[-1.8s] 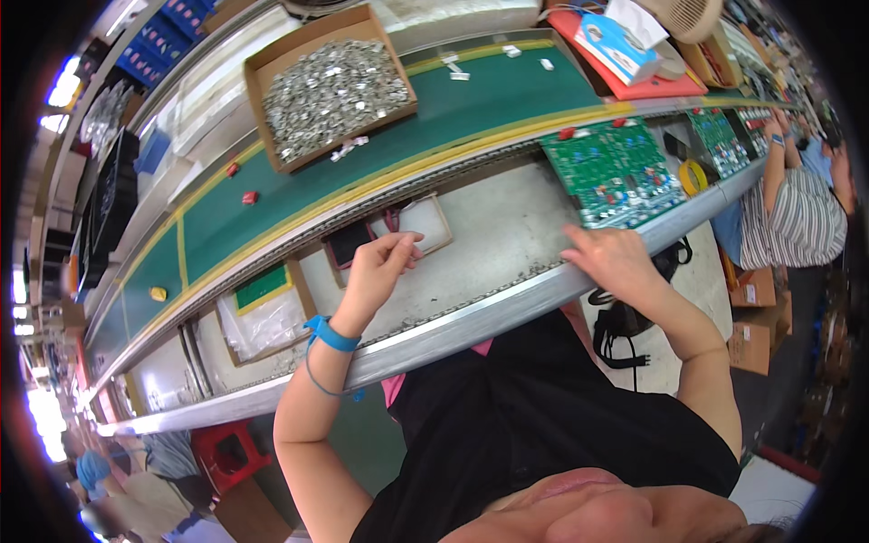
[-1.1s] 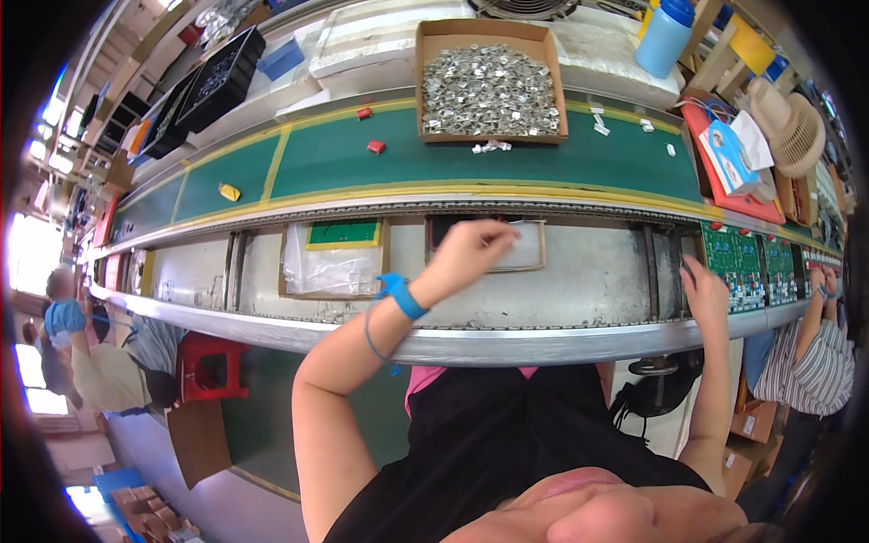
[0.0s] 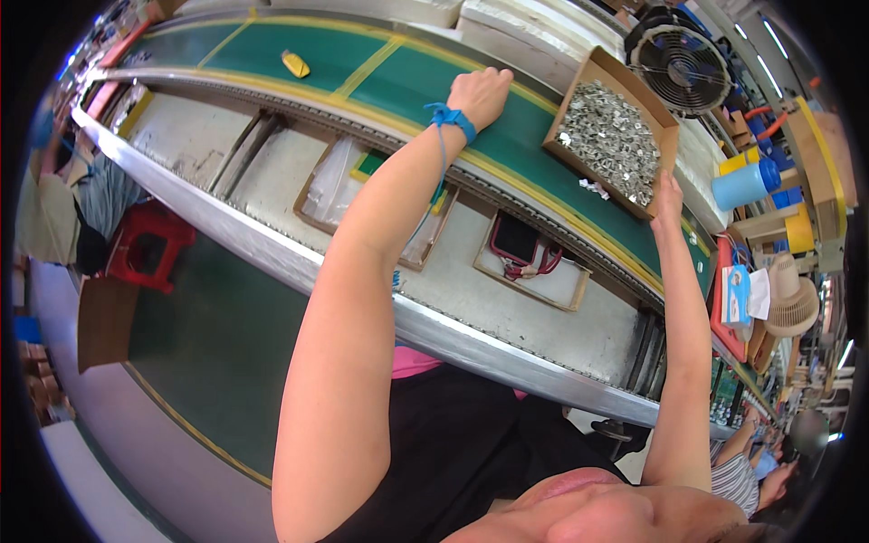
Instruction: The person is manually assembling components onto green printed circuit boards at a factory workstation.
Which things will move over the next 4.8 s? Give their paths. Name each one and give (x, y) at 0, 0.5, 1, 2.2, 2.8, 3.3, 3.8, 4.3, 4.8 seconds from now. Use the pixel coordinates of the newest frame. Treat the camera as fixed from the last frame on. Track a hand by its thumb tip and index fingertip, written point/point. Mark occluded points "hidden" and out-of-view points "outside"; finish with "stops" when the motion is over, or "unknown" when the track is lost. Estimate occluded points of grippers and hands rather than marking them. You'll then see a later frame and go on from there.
cardboard tray of metal parts: (612, 134) (626, 138) (639, 144) (630, 153) stops
red capacitor: hidden hidden (571, 120) (584, 211) (633, 314) (637, 311) (637, 311) (631, 315) (630, 315)
red capacitors: hidden hidden hidden (613, 248) (631, 332) (625, 318) (621, 317) stops
left hand: (505, 90)/(496, 83) (500, 87)/(503, 85) (554, 113)/(565, 110) (585, 197)/(587, 206) (615, 296)/(614, 314) (605, 297)/(612, 296) (605, 302)/(606, 298) (607, 325)/(601, 320) (604, 299)/(599, 314)
right hand: (664, 168)/(656, 165) (676, 177)/(668, 173) (685, 185)/(677, 180) (627, 255)/(651, 228) (614, 319)/(614, 308) (627, 302)/(624, 299) (629, 307)/(619, 291) (622, 311)/(613, 299) (621, 309)/(610, 299)

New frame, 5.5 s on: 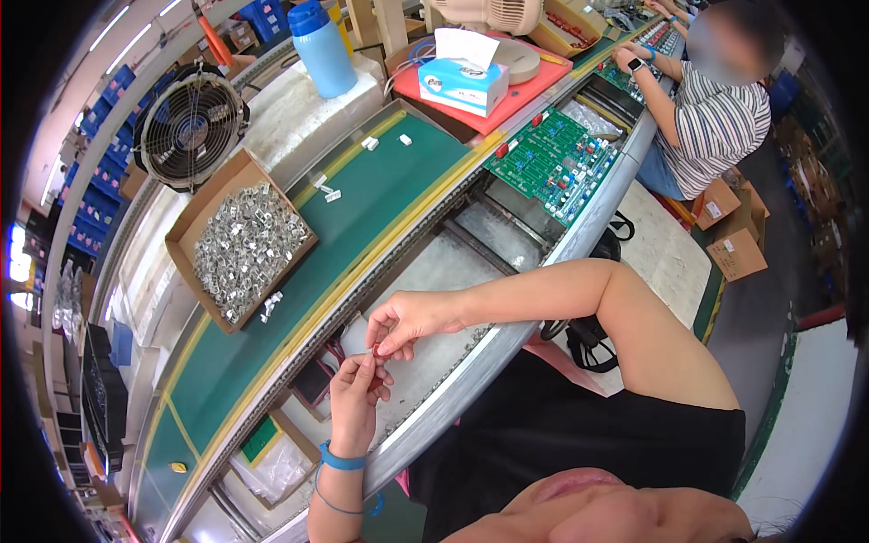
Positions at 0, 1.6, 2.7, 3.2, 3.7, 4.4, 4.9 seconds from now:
red capacitor: (377, 354) (396, 338) (377, 361) (379, 366) (379, 361) (313, 381) (226, 332)
red capacitors: (373, 384) (376, 398) hidden (368, 401) (368, 398) hidden hidden
left hand: (364, 356)/(376, 361) (365, 373)/(374, 365) (362, 376)/(373, 368) (356, 376)/(374, 376) (358, 378)/(374, 375) (304, 389)/(319, 393) (290, 403)/(300, 394)
right hand: (381, 353)/(373, 349) (396, 339)/(393, 337) (383, 364)/(368, 357) (388, 367)/(370, 363) (390, 363)/(368, 359) (324, 380)/(305, 381) (230, 326)/(225, 336)

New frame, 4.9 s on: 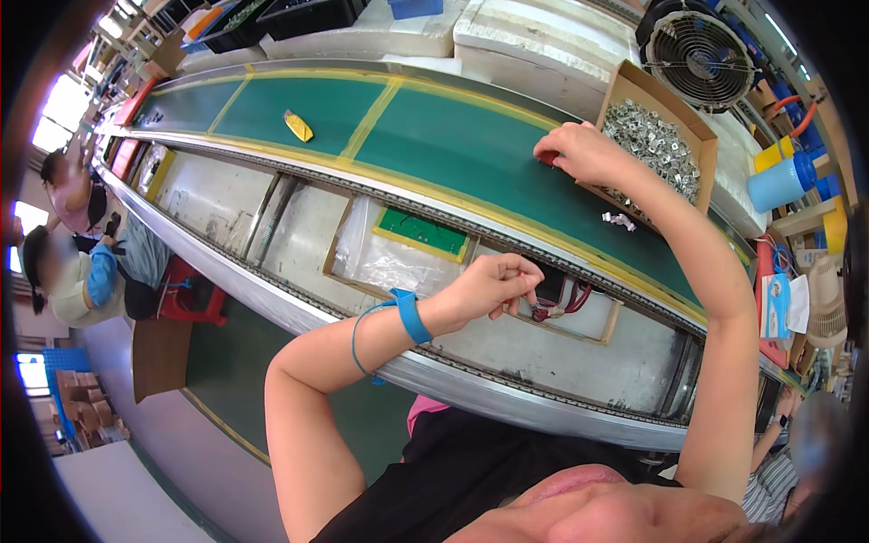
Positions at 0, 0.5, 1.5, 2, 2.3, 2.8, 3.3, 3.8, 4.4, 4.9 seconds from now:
red capacitor: (549, 156) (559, 142) stops
left hand: (536, 279)/(539, 281) (534, 269)/(534, 273) (526, 253)/(530, 249) (528, 261)/(530, 256) (532, 283)/(536, 278) (529, 313)/(531, 309) (514, 370)/(528, 357) (511, 377)/(532, 358) (503, 402)/(518, 391) (505, 404)/(517, 395)
right hand: (557, 160)/(537, 153) (628, 330)/(618, 315) (616, 437)/(632, 413) (614, 437)/(630, 414) (612, 439)/(630, 416) (622, 434)/(632, 403) (620, 441)/(620, 417) (619, 454)/(616, 432) stops

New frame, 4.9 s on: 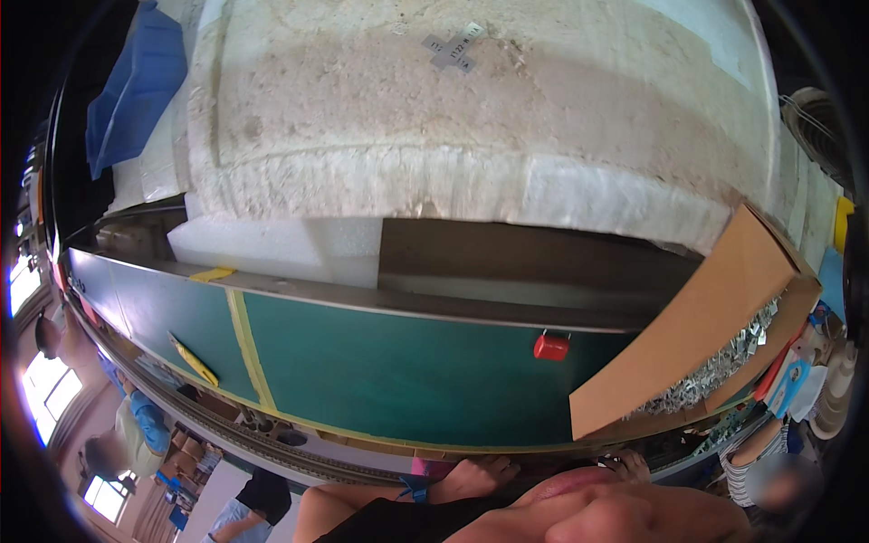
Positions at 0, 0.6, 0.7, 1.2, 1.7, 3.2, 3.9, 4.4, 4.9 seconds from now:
red capacitors: hidden hidden hidden hidden hidden (549, 458) (542, 452) (536, 445) (557, 444)
pair of white connectors: (767, 333) (767, 333) (767, 333) (767, 333) (767, 333) (704, 407) (655, 439) (624, 439) (619, 436)
left hand: (504, 480)/(514, 467) (487, 474)/(504, 463) (488, 470)/(505, 462) (510, 454)/(517, 448) (513, 466)/(520, 466) (555, 464)/(561, 445) (541, 460)/(547, 440) (534, 455)/(546, 432) (554, 451)/(560, 437)
right hand: (610, 479)/(608, 466) (606, 464)/(609, 451) (609, 460)/(614, 448) (641, 452)/(653, 447) (763, 321)/(774, 313) (719, 393)/(704, 400) (667, 425)/(656, 417) (634, 429)/(629, 411) (625, 430)/(625, 415)

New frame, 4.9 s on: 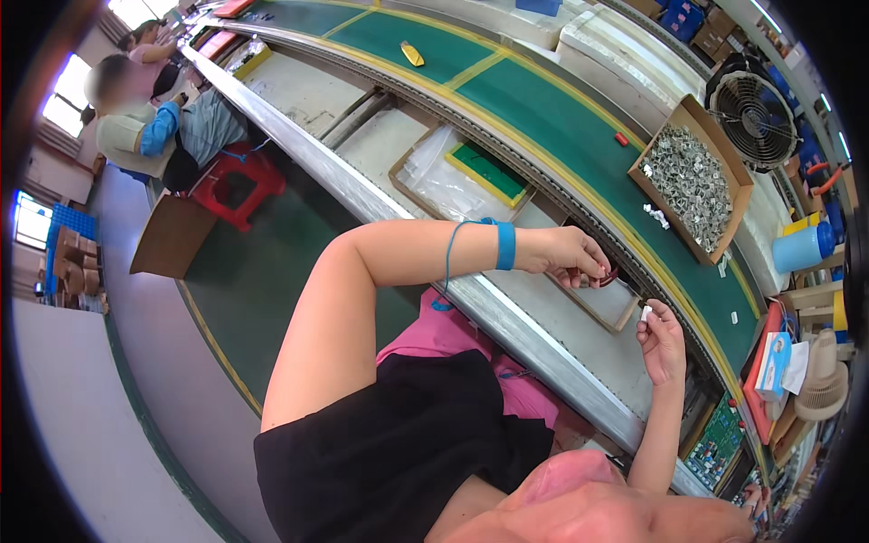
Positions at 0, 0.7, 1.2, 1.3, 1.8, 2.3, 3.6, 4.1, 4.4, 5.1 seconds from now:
red capacitors: (603, 271) (590, 266) (586, 276) (586, 274) (592, 281) (576, 267) (578, 267) (588, 265) (593, 265) hidden
pair of white connectors: (646, 314) (651, 306) (691, 315) (698, 317) (729, 324) stops
long white connector: (722, 270) (722, 270) (722, 270) (722, 270) (729, 270) (687, 286) (628, 284) (634, 294) (651, 303) (621, 318)
left hand: (602, 273)/(603, 275) (590, 274)/(592, 273) (588, 277)/(590, 278) (588, 276)/(589, 275) (593, 280)/(592, 280) (583, 262)/(587, 260) (581, 264)/(580, 261) (579, 265)/(580, 263) (597, 267)/(597, 264) (598, 275)/(598, 274)
right hand: (650, 313)/(649, 301) (652, 309)/(649, 297) (720, 296)/(730, 286) (719, 276)/(730, 270) (728, 267)/(724, 271) (692, 284)/(684, 282) (627, 285)/(625, 273) (636, 293)/(630, 281) (656, 306)/(650, 294) (625, 321)/(626, 311)

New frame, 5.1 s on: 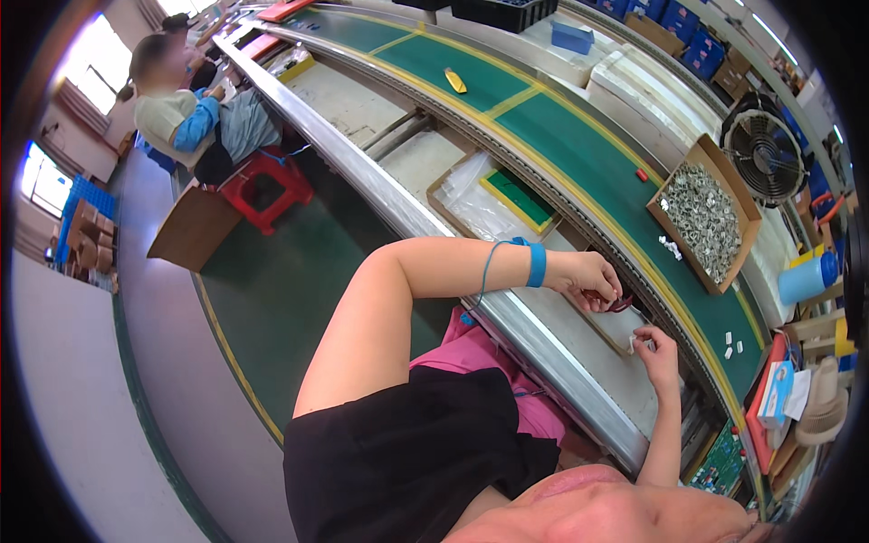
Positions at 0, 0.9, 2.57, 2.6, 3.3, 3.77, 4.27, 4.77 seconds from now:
long white connector: (633, 341) (626, 357) stops
right hand: (637, 344)/(637, 334) (627, 361)/(625, 351) stops

